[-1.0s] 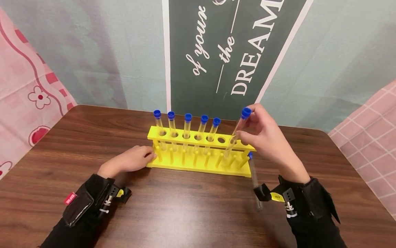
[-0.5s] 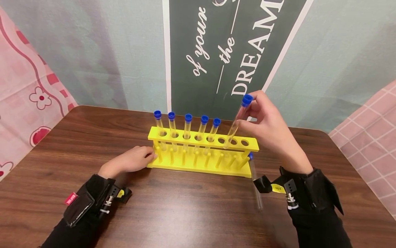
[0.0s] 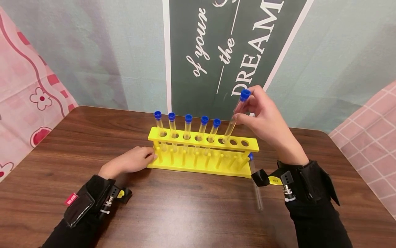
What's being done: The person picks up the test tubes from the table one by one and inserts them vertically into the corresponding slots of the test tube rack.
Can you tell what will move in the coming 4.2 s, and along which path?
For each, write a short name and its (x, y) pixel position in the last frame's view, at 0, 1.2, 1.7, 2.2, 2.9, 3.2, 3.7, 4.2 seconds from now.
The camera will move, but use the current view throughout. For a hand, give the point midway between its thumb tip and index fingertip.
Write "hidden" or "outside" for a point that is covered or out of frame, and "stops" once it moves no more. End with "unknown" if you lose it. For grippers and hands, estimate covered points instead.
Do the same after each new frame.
clear test tube with blue cap: (235, 118) (226, 134) (224, 137) (224, 137) stops
right hand: (243, 107) (233, 126) (232, 129) (232, 130) (235, 133) (239, 134) (251, 141) (260, 148)

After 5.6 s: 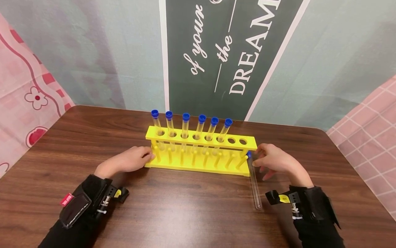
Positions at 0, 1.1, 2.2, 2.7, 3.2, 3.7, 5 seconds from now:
clear test tube with blue cap: (254, 180) (253, 180) (254, 179) (254, 180) (255, 180) (257, 179) (263, 163)
right hand: (258, 161) (255, 164) (254, 164) (255, 164) (255, 163) (258, 161) (269, 147)

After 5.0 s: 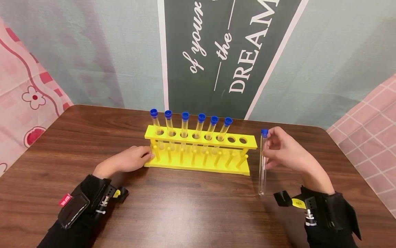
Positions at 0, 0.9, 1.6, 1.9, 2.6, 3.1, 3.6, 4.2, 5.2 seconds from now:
clear test tube with blue cap: (263, 162) (255, 159) (244, 161) (242, 161) (240, 161) (239, 161) (241, 157) (243, 153) (241, 148)
right hand: (269, 146) (261, 149) (249, 153) (247, 154) (246, 155) (244, 155) (249, 151) (250, 145) (248, 140)

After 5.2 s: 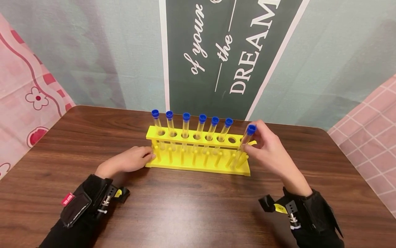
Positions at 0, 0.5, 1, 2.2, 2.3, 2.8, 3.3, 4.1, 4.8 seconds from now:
clear test tube with blue cap: (241, 149) (241, 146) (241, 141) (245, 129) (245, 128) (247, 122) (245, 120) (238, 132) (235, 137)
right hand: (249, 141) (249, 137) (248, 131) (253, 119) (253, 118) (256, 112) (252, 109) (245, 121) (242, 128)

